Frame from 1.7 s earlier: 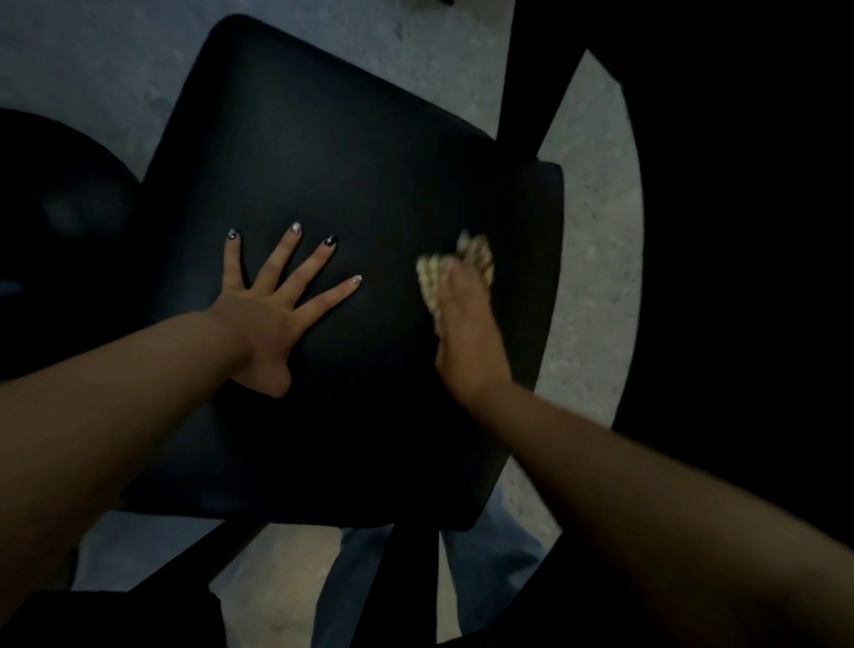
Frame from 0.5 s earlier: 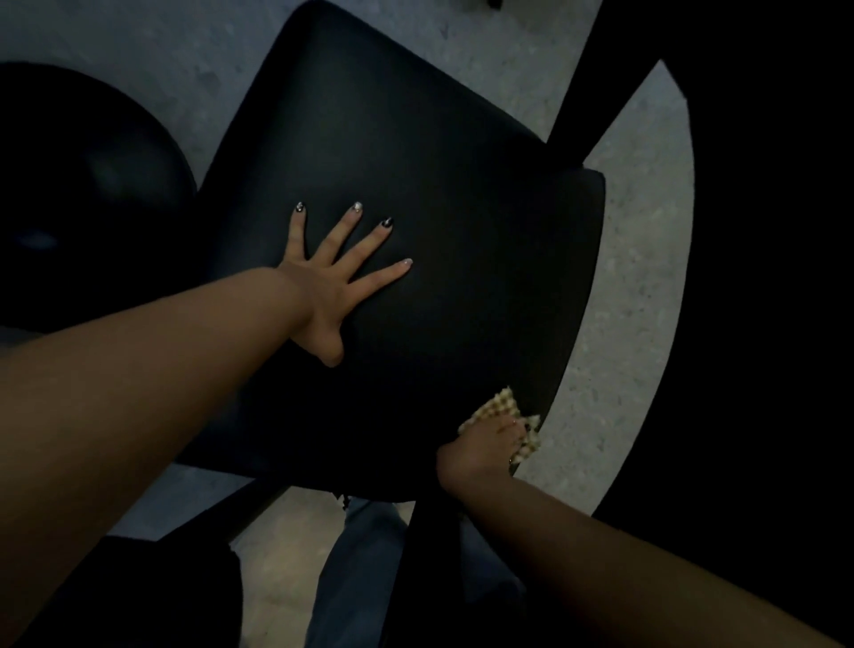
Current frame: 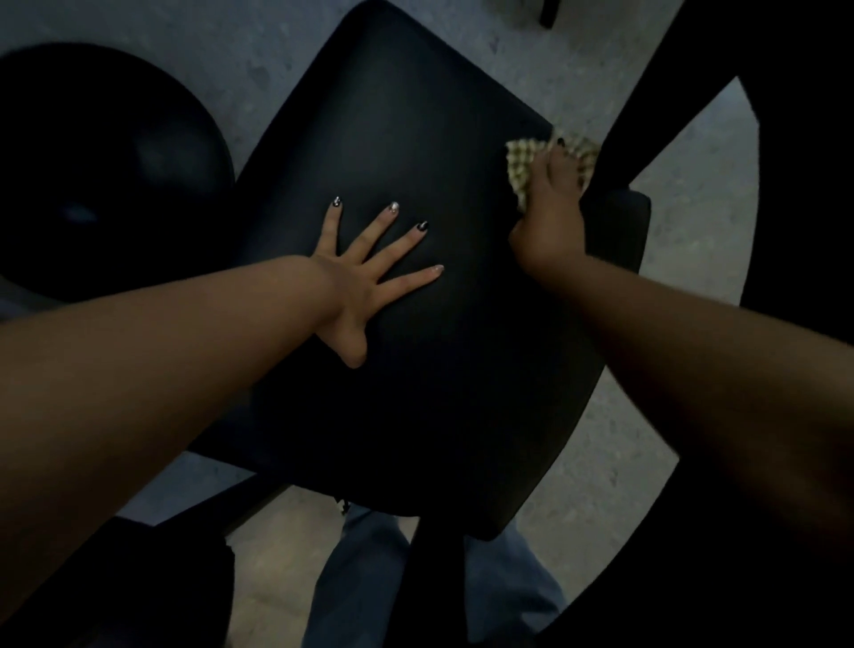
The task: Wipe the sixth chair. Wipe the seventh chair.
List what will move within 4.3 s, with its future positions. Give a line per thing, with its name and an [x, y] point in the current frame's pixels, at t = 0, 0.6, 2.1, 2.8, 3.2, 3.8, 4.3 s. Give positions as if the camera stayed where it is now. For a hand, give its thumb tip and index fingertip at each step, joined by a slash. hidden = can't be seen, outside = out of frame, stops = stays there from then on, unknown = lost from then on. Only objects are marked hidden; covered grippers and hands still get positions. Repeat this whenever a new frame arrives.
checkered cloth: [547, 163] [451, 246] outside hidden hidden hidden hidden
left hand: [355, 361]/[436, 264] [274, 363]/[329, 235] unknown
right hand: [529, 221]/[548, 147] [469, 304]/[462, 224] unknown

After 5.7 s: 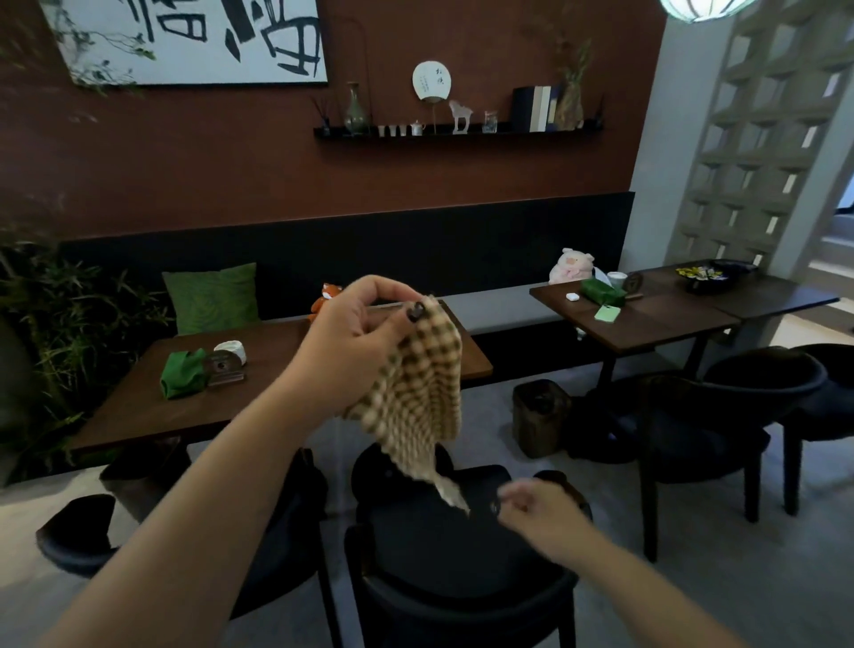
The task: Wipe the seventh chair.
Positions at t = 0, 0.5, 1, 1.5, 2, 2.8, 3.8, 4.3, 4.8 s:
checkered cloth: [416, 394] [414, 398] [389, 463] [402, 467] [440, 502] [455, 526] [454, 597] [467, 628] [471, 603]
black chair with wooden armrests: [456, 554] [456, 554] [456, 554] [456, 554] [456, 554] [456, 554] [474, 555] [479, 568] [480, 548]
left hand: [416, 308]/[424, 304] [399, 300]/[408, 298] [404, 357]/[410, 335] [404, 354]/[408, 357] [346, 417]/[353, 431] [436, 452]/[468, 471] [445, 577]/[443, 587] [461, 601]/[452, 622] [495, 572]/[453, 604]
right hand: [493, 503]/[490, 497] [482, 534]/[474, 534] [440, 512]/[437, 522] [408, 486]/[408, 457] [516, 513]/[497, 488] [459, 458]/[482, 443] [518, 563]/[520, 564] [501, 583]/[519, 592] [505, 572]/[529, 584]

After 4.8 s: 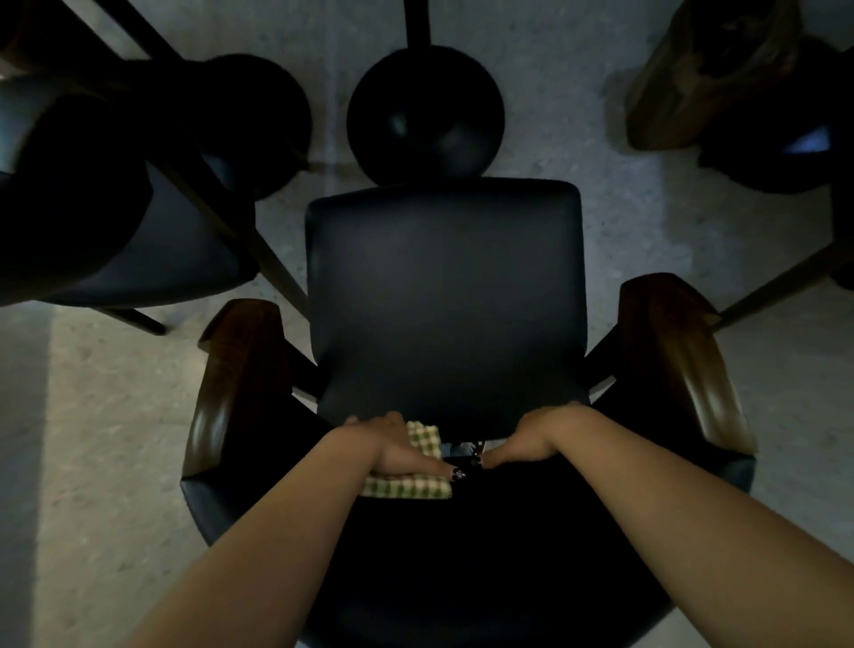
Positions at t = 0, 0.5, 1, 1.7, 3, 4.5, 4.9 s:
checkered cloth: [411, 468] [428, 394] [416, 306] [401, 290] outside [8, 143] [67, 110]
black chair with wooden armrests: [456, 390] [476, 333] [458, 250] [444, 251] [470, 196] stops
left hand: [457, 466]/[398, 425] [474, 397]/[417, 363] [458, 294]/[403, 286] [428, 275]/[378, 260] outside [58, 193]/[86, 200] [98, 199]/[137, 219]
right hand: [477, 462]/[517, 441] [506, 396]/[529, 412] [487, 297]/[520, 316] [462, 278]/[500, 281] outside [5, 168]/[29, 95] [63, 133]/[79, 70]

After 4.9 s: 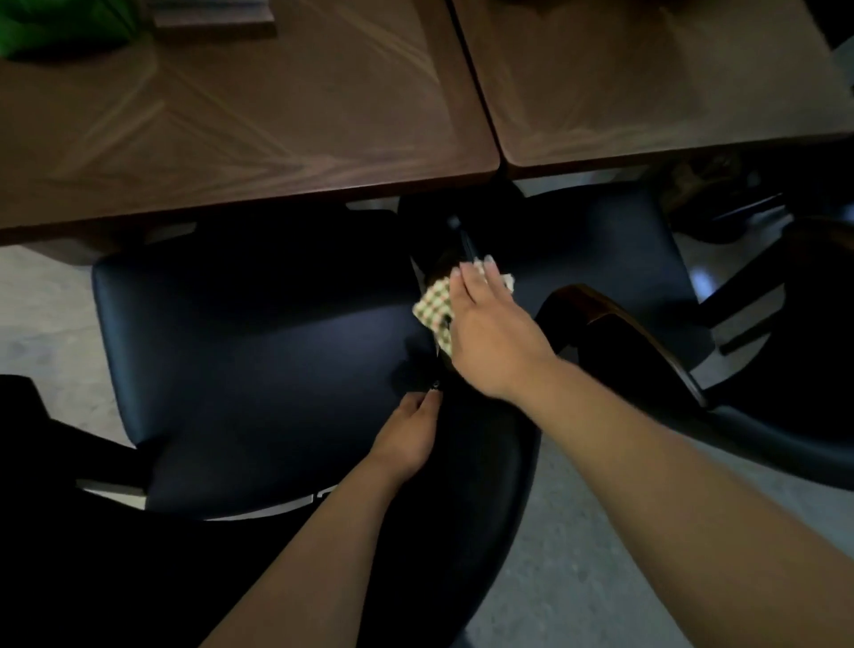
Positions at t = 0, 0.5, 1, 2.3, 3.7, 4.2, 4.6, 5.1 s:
checkered cloth: [447, 305] [478, 294] [453, 266] [509, 380] outside outside [69, 404] outside
left hand: [432, 384]/[431, 390] [413, 415]/[414, 417] [406, 407]/[412, 405] [422, 400]/[421, 396] outside outside outside outside
right hand: [453, 329]/[459, 264] [436, 367]/[431, 340] [452, 256]/[436, 273] [518, 379]/[479, 351] outside/[71, 642] outside [42, 398]/[23, 428] outside

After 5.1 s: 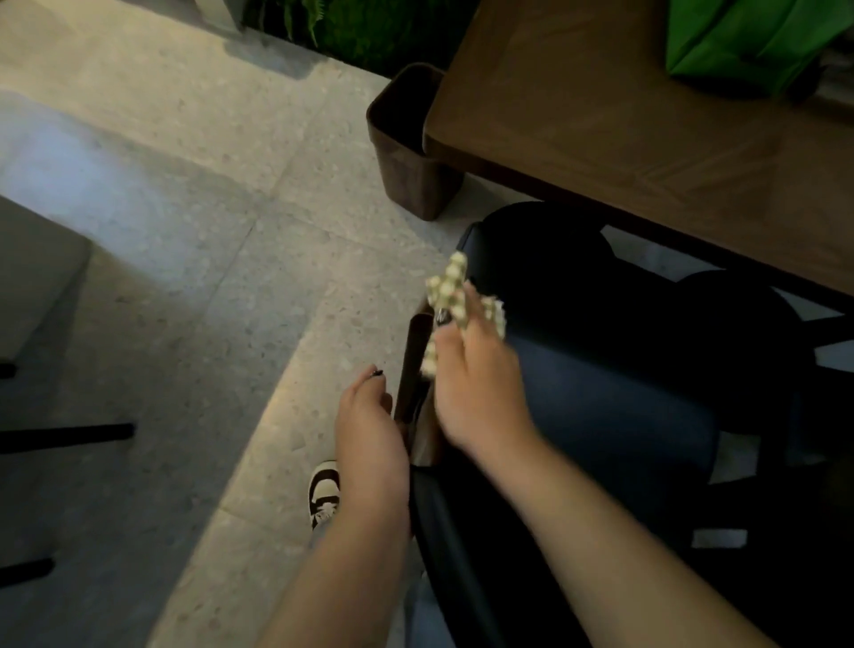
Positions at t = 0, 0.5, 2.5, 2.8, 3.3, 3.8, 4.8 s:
checkered cloth: [456, 302] [378, 329] [438, 310] [432, 294] [428, 355] [495, 619] [464, 399]
left hand: [378, 379]/[384, 361] [329, 377]/[336, 373] [338, 342]/[358, 344] [370, 326]/[388, 325] [405, 374]/[431, 361] [431, 492]/[446, 467] [413, 452]/[419, 441]
right hand: [443, 318]/[449, 282] [386, 327]/[411, 328] [413, 352]/[423, 341] [423, 288]/[431, 301] [419, 352]/[442, 302] outside/[496, 592] [464, 407]/[453, 415]

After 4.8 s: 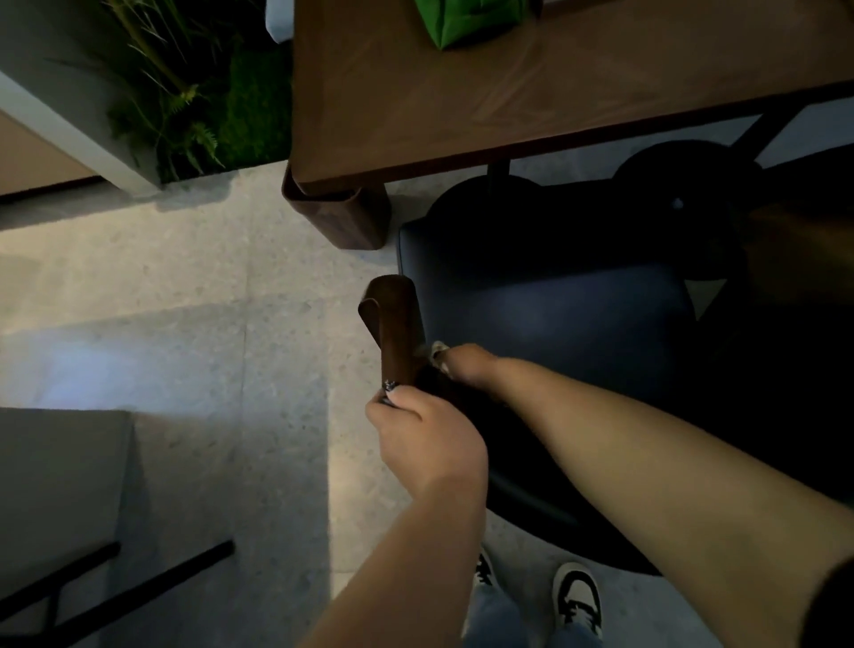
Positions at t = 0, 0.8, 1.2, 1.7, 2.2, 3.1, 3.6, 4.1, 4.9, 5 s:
checkered cloth: [438, 354] [478, 420] [474, 384] [519, 456] [516, 414] [592, 482] [552, 414] [639, 499] [698, 470] [731, 487]
left hand: [386, 392]/[398, 389] [382, 391]/[401, 399] [380, 384]/[387, 405] [382, 383]/[387, 403] [382, 386]/[386, 402] [382, 386]/[388, 403] [448, 425]/[411, 437] [449, 429]/[416, 444] [448, 426]/[413, 440] [449, 425]/[411, 439]
right hand: [438, 359]/[439, 371] [484, 441]/[444, 396] [483, 395]/[492, 400] [569, 489]/[505, 460] [542, 425]/[532, 427] [637, 478]/[558, 457] [564, 414]/[579, 424] [689, 495]/[619, 494] [725, 501]/[653, 498] [771, 538]/[662, 510]

